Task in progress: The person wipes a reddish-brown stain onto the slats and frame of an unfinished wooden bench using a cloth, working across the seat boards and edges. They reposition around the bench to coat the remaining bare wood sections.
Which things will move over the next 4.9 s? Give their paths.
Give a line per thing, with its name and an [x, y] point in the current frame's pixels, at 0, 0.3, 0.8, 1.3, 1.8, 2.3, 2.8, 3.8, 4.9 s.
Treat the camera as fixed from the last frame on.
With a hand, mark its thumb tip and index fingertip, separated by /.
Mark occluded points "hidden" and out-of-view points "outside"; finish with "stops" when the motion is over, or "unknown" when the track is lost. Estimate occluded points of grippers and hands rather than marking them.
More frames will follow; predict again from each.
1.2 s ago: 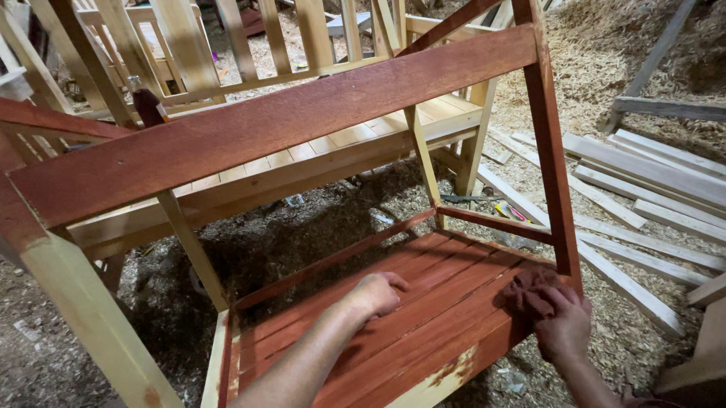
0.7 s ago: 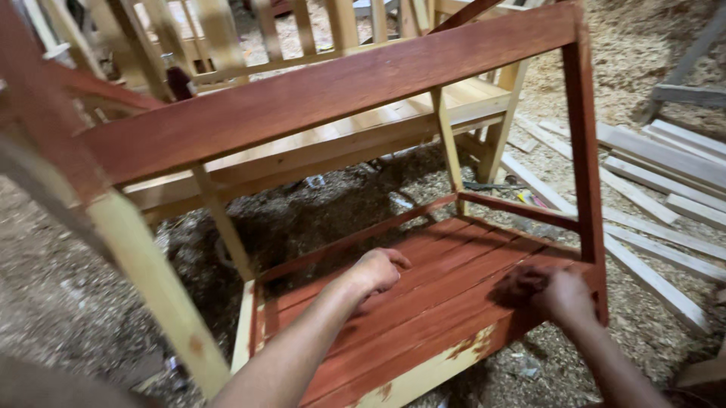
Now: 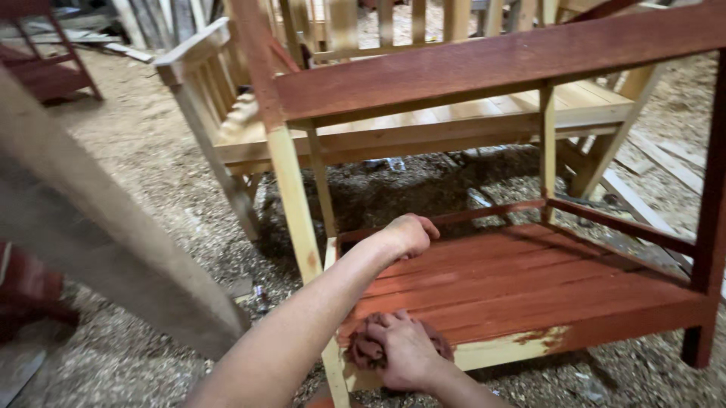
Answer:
reddish-brown stained cloth: [377, 340] [378, 329] [352, 292] [336, 149] [356, 276] [360, 158] [355, 263] [345, 334] [377, 310]
left hand: [415, 247]/[438, 237] [399, 235]/[422, 222] [409, 208]/[424, 190] [416, 154]/[422, 144] [372, 163]/[380, 155] [336, 153]/[334, 125] [334, 144]/[325, 117] [349, 177]/[330, 135] [353, 182]/[336, 146]
right hand: [382, 363]/[371, 337] [394, 340]/[379, 325] [358, 292]/[356, 266] [337, 165]/[342, 147] [367, 287]/[362, 258] [344, 152]/[346, 131] [357, 269]/[359, 253] [349, 334]/[353, 318] [382, 303]/[366, 290]

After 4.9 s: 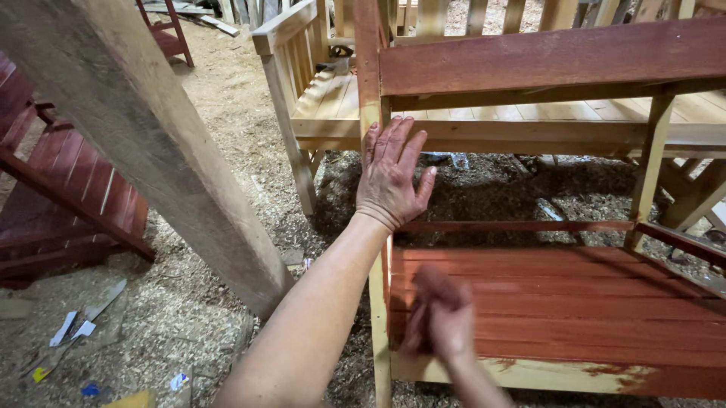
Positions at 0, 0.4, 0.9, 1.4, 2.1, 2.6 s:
reddish-brown stained cloth: [429, 304] [401, 327] [399, 318] [386, 259] [421, 275] [465, 279]
left hand: [430, 170]/[419, 132] [431, 171]/[421, 132] [431, 171]/[422, 133] [410, 167]/[399, 133] [451, 185]/[439, 135] [499, 189]/[493, 139]
right hand: [435, 298]/[420, 282] [405, 330]/[411, 312] [400, 316]/[408, 302] [386, 274]/[388, 246] [418, 284]/[424, 261] [458, 272]/[465, 262]

